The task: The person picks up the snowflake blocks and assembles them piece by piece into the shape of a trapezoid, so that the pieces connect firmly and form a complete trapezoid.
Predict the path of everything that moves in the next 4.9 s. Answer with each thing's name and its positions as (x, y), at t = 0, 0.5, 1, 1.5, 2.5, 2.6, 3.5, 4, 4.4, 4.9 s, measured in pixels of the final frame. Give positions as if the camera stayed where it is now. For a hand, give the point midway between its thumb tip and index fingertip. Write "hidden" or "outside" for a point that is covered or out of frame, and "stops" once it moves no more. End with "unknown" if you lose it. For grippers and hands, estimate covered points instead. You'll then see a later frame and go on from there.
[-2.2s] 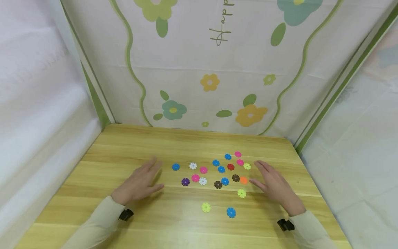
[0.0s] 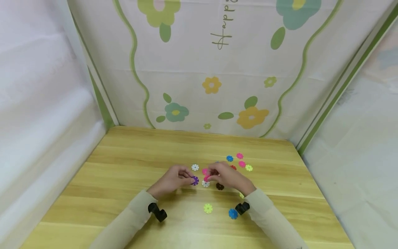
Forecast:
purple snowflake block: (195, 181) (198, 181) (199, 182) (200, 185) (194, 188) (190, 188) (177, 185) (178, 183) (183, 179) (188, 179)
pink snowflake block: (206, 178) (209, 177) (207, 179) (207, 182) (200, 184) (196, 184) (182, 180) (182, 179) (189, 174) (193, 175)
blue snowflake block: (178, 167) (178, 167) (178, 167) (178, 167) (178, 167) (178, 167) (176, 168) (188, 168) (197, 167) (201, 170)
left hand: (193, 182) (198, 180) (198, 181) (199, 184) (193, 188) (189, 187) (175, 184) (176, 182) (181, 179) (186, 179)
right hand: (207, 181) (209, 180) (207, 183) (207, 186) (200, 189) (198, 184) (175, 171) (187, 169) (197, 168) (201, 170)

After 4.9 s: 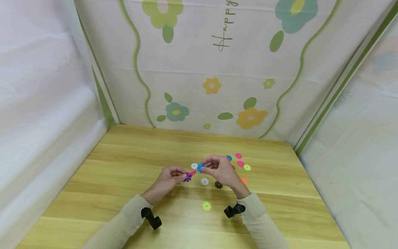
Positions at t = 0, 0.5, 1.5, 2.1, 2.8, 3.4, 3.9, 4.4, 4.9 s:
purple snowflake block: (187, 177) (188, 180) (191, 189) (188, 190) (188, 190) (190, 192) (191, 194) stops
pink snowflake block: (193, 173) (193, 176) (195, 182) (191, 184) (191, 184) (192, 185) (193, 187) stops
blue snowflake block: (201, 168) (198, 174) (199, 180) (194, 178) (194, 178) (196, 179) (197, 181) stops
yellow snowflake block: (206, 205) (206, 205) (206, 205) (206, 205) (205, 207) (204, 170) (200, 172) stops
left hand: (186, 176) (186, 180) (197, 179) (192, 179) (193, 179) (194, 181) stops
right hand: (201, 168) (198, 175) (196, 178) (204, 199) (206, 207) (206, 171) (202, 172) (199, 174) (204, 175)

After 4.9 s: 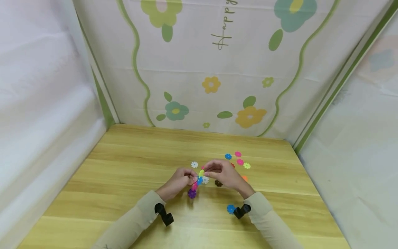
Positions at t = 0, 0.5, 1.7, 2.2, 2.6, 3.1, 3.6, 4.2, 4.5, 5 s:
purple snowflake block: (192, 194) (191, 193) (191, 192) (190, 192) (189, 192) (189, 192) (192, 200) (189, 202) stops
pink snowflake block: (195, 187) (193, 186) (194, 185) (193, 185) (192, 186) (192, 186) (195, 194) (191, 196) stops
blue snowflake block: (200, 181) (197, 180) (197, 179) (197, 180) (196, 181) (196, 181) (197, 187) (193, 189) stops
yellow snowflake block: (201, 174) (199, 173) (199, 172) (198, 172) (198, 174) (198, 174) (200, 181) (195, 182) stops
blue snowflake block: (231, 209) (231, 209) (220, 172) (203, 165) (201, 168) (201, 169) (202, 176) (198, 176) stops
white snowflake block: (205, 180) (205, 180) (205, 180) (205, 180) (205, 180) (205, 180) (205, 180) (205, 180) (204, 180) (203, 171)
right hand: (204, 174) (226, 197) (219, 173) (203, 164) (199, 166) (199, 168) (200, 172) (204, 175) (203, 184) (203, 172)

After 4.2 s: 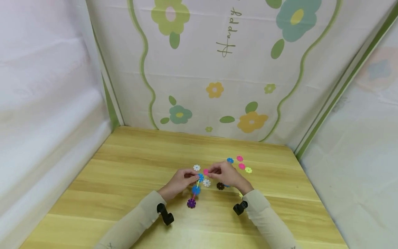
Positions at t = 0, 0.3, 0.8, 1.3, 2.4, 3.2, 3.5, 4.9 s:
white snowflake block: (206, 183) (207, 182) (206, 173) (204, 172) (201, 173) stops
white snowflake block: (197, 167) (197, 167) (197, 167) (197, 167) (197, 167) (200, 169) (201, 169) (206, 170)
right hand: (207, 177) (205, 185) (206, 174) (204, 173) (199, 167) (201, 169) (200, 170) (206, 169)

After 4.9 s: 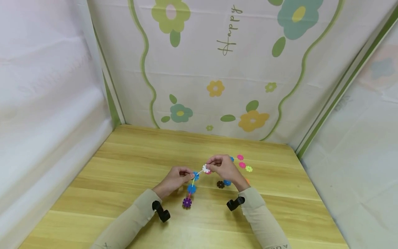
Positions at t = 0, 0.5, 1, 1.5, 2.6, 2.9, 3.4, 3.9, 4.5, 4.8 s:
purple snowflake block: (187, 202) (186, 201) (189, 206) (195, 212) stops
pink snowflake block: (189, 196) (188, 195) (190, 199) (195, 204) stops
blue snowflake block: (192, 189) (191, 188) (193, 192) (196, 197) stops
yellow snowflake block: (193, 182) (192, 182) (194, 185) (196, 190) stops
pink snowflake block: (208, 172) hidden hidden hidden (206, 168) stops
left hand: (194, 177) (194, 177) (195, 179) (202, 174) stops
right hand: (206, 167) (204, 168) (204, 170) (203, 169) (206, 167) (205, 164) (204, 165) (203, 167) (217, 179) (219, 187)

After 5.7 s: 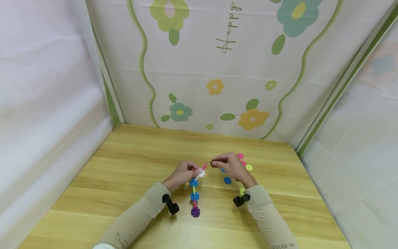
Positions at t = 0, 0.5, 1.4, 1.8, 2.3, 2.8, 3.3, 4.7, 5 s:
purple snowflake block: (195, 212) (196, 212) (196, 215) (198, 218) (199, 220) (205, 219) (206, 217) (215, 215) (215, 216)
pink snowflake block: (195, 205) (195, 205) (197, 206) (198, 210) (198, 211) (202, 211) (203, 210) (210, 209) (210, 209)
blue snowflake block: (195, 197) (195, 197) (197, 199) (197, 202) (196, 203) (200, 203) (200, 203) (206, 203) (205, 204)
yellow snowflake block: (194, 190) (195, 190) (196, 191) (196, 195) (195, 196) (198, 197) (197, 196) (201, 198) (201, 199)
blue snowflake block: (194, 183) (194, 183) (196, 184) (196, 188) (194, 189) (195, 190) (194, 190) (197, 192) (196, 193)
white snowflake block: (197, 178) (198, 178) (199, 180) (200, 183) (196, 183) (197, 185) (196, 184) (197, 186) (197, 187)
white snowflake block: (201, 173) (202, 173) (203, 175) (203, 177) (200, 178) (199, 178) stops
pink snowflake block: (205, 167) (205, 167) (206, 169) (206, 171) (202, 172) (200, 171) (198, 171) stops
brown snowflake block: (213, 164) (209, 161) (209, 165) (209, 167) (205, 167) (203, 166) (200, 165) stops
blue snowflake block: (228, 181) (228, 181) (228, 181) (228, 181) (227, 181) (227, 178) (212, 171) (202, 171) (201, 172)
left hand: (200, 173) (200, 174) (203, 170) (209, 166) (205, 166) (203, 167) (199, 166) (197, 168) (197, 169)
right hand: (212, 163) (208, 159) (208, 163) (209, 165) (228, 181) (227, 180) (212, 173) (212, 170) (220, 164)

